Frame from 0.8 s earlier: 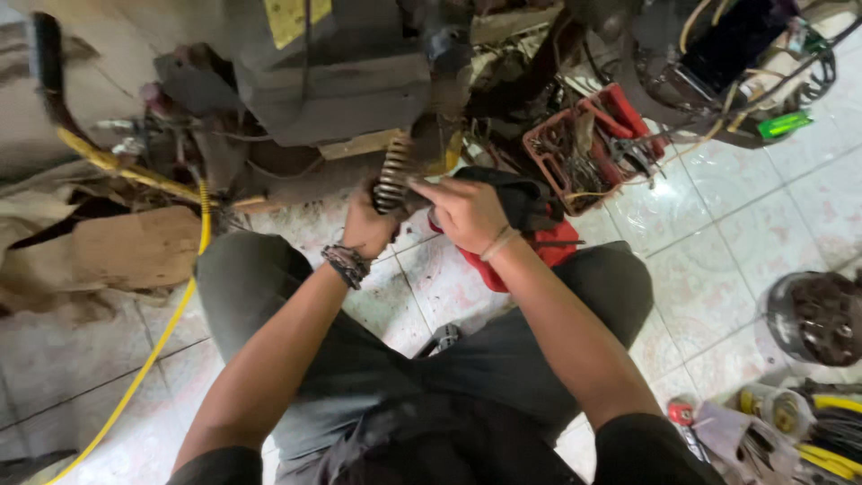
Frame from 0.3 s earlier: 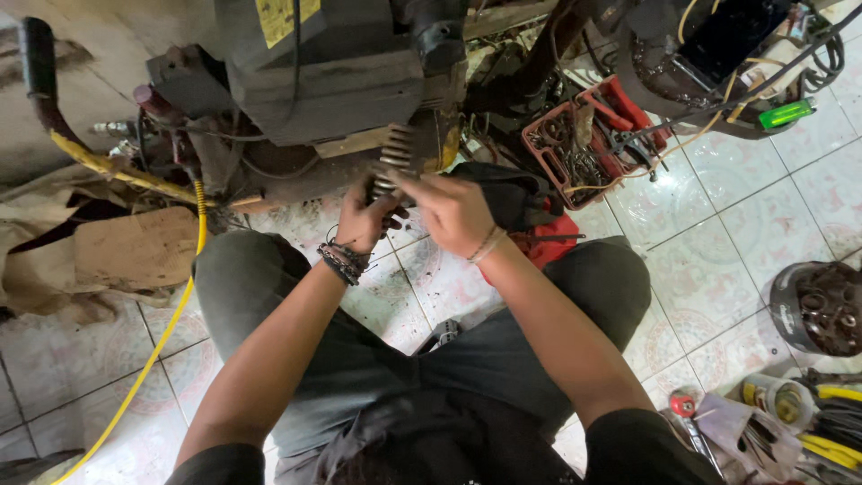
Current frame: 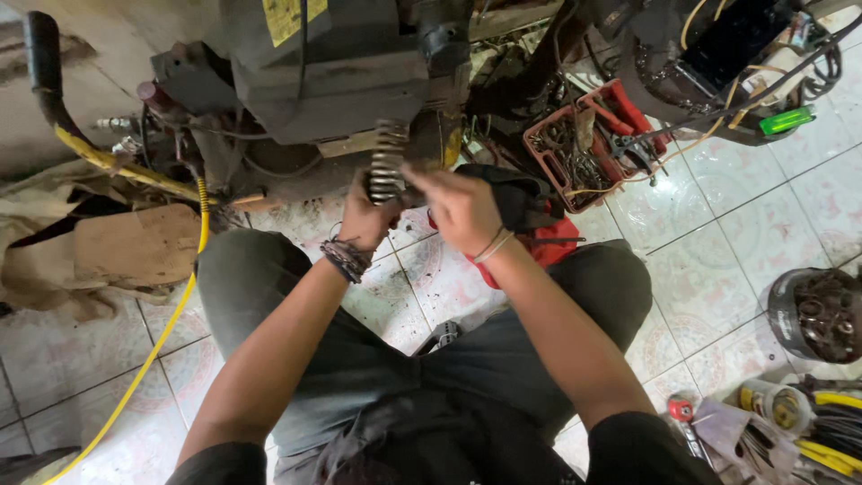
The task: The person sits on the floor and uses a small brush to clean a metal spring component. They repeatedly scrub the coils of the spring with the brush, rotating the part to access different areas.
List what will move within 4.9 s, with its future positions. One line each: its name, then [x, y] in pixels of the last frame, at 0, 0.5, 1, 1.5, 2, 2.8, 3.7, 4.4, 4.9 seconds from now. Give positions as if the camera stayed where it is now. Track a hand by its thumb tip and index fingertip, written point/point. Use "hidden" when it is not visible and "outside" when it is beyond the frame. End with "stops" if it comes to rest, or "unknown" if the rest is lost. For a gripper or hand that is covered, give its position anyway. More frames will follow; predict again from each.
small cleaning brush: [414, 174] [430, 180] [413, 162] [411, 185] [426, 179] [405, 176] [418, 175] [429, 167] [411, 185]
left hand: [406, 200]/[388, 180] [395, 185]/[390, 170] [400, 193]/[388, 181] [409, 200]/[395, 181] [397, 195]/[389, 182] [399, 205]/[394, 189] [400, 203]/[402, 191] [395, 193]/[390, 166] [416, 200]/[401, 177]
right hand: [431, 191]/[404, 175] [443, 192]/[422, 179] [444, 184]/[415, 169] [425, 199]/[398, 186] [449, 188]/[429, 177] [426, 191]/[395, 178] [448, 185]/[414, 170] [464, 183]/[434, 170] [431, 197]/[399, 182]

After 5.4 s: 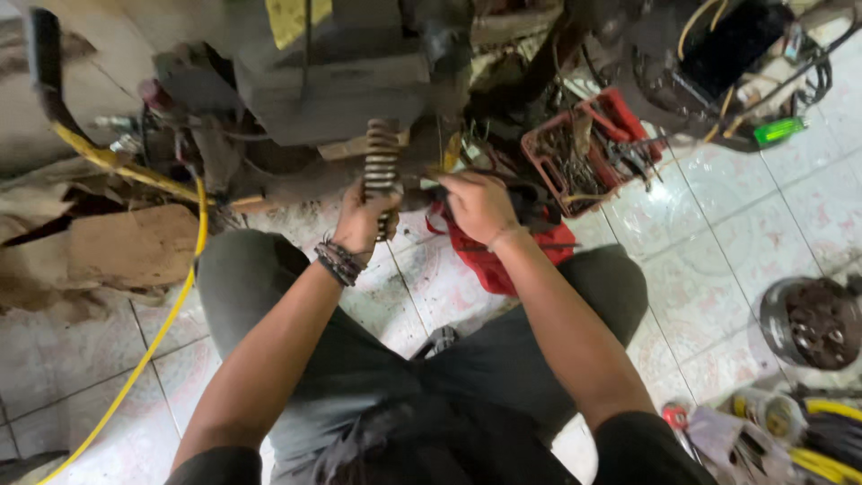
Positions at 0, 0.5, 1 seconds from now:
small cleaning brush: [431, 181] [411, 168] [422, 180]
right hand: [448, 190]/[433, 178] [443, 192]/[411, 173] [444, 190]/[412, 175]

